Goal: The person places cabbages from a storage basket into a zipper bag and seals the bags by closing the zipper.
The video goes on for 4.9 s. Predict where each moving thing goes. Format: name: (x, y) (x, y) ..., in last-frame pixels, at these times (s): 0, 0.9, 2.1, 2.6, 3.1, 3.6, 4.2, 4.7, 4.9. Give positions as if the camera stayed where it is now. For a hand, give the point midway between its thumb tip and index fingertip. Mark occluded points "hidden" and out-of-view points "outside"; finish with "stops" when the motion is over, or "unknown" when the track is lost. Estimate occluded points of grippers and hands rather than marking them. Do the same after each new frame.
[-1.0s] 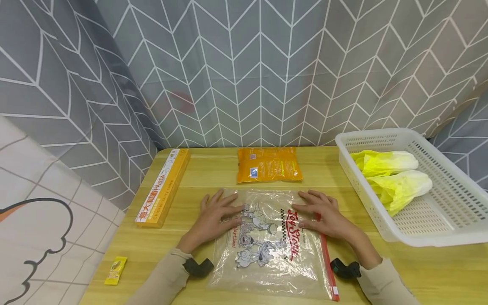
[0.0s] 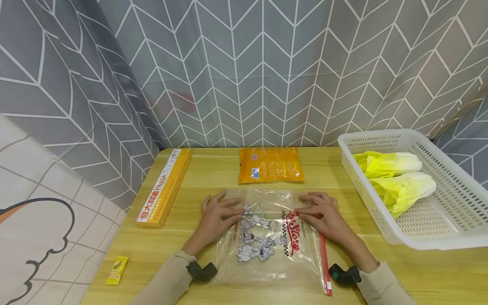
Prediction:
clear printed zipper bag with red zip: (272, 237) (271, 228) (267, 213) (267, 212) (270, 211) (271, 211) (269, 207) (259, 202) (257, 199)
left hand: (241, 216) (241, 207) (238, 194) (238, 195) (238, 197) (246, 209) (242, 219) (226, 206) (223, 202)
right hand: (297, 215) (298, 207) (294, 191) (289, 194) (283, 208) (283, 208) (284, 205) (285, 209) (284, 211)

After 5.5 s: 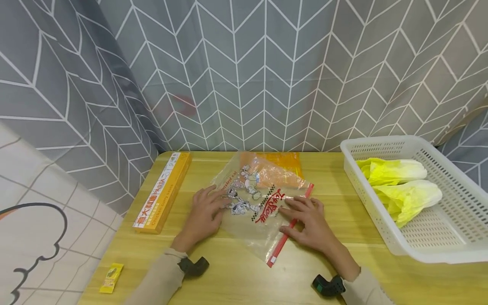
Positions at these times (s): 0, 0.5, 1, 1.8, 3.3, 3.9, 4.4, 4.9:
clear printed zipper bag with red zip: (254, 202) (252, 200) (249, 195) (247, 190) (247, 188) (246, 187) stops
left hand: (226, 205) (245, 221) (237, 215) (258, 234) (250, 231) (249, 229) (248, 223) (247, 223)
right hand: (278, 220) (274, 220) (276, 218) (275, 219) (280, 214) (279, 211) stops

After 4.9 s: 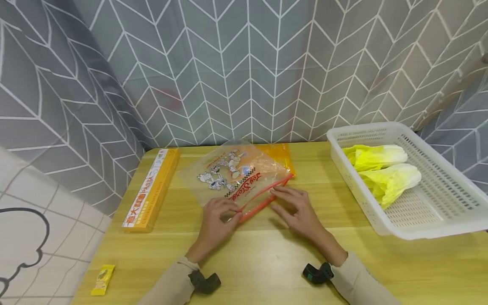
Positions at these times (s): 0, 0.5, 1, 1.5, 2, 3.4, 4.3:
right hand: (270, 201) (278, 193) (306, 172) (346, 154) (368, 157) (392, 176) (392, 181)

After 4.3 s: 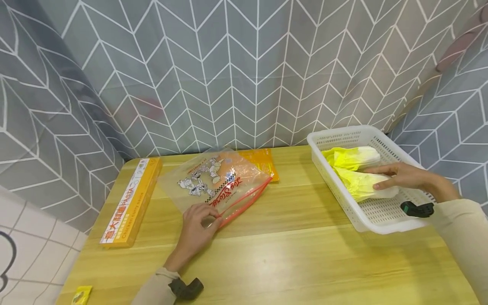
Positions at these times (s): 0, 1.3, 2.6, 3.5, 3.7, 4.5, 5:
yellow and white napa cabbage: (366, 185) (380, 180) (356, 145) (293, 150) (285, 154) (258, 196) (259, 201)
left hand: (219, 222) (215, 220) (213, 216) (214, 216) (213, 216) stops
right hand: (368, 180) (383, 170) (370, 137) (306, 142) (295, 147) (269, 185) (267, 194)

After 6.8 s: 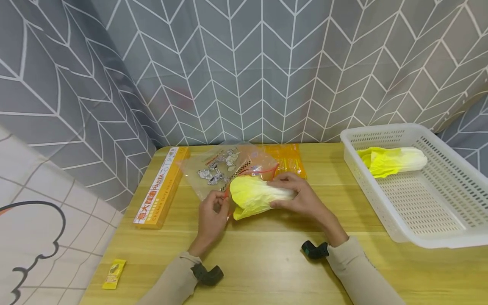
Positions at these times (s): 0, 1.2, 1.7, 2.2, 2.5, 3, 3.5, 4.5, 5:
clear printed zipper bag with red zip: (231, 174) (226, 172) (230, 167) (230, 165) (231, 164) (230, 164) (228, 155) (227, 156) (229, 160)
yellow and white napa cabbage: (260, 195) (263, 181) (266, 172) (261, 179) (260, 181) (259, 178) (257, 168) (249, 174) (246, 180)
left hand: (226, 200) (233, 202) stops
right hand: (268, 195) (268, 185) (272, 177) (267, 183) (268, 187) (272, 187) (274, 179) (260, 188) (258, 194)

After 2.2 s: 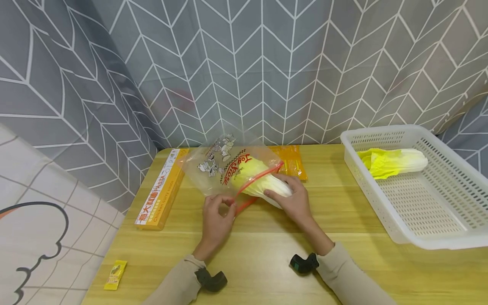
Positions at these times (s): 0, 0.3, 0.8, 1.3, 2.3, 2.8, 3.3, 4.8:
clear printed zipper bag with red zip: (231, 166) (232, 166) (231, 165) (228, 156) (228, 158) stops
yellow and white napa cabbage: (262, 180) (260, 182) (260, 179) (258, 169) (250, 175) (247, 181) (247, 176) (230, 175)
right hand: (268, 184) (269, 189) (273, 188) (274, 180) (261, 189) (259, 195) (261, 188) (242, 189)

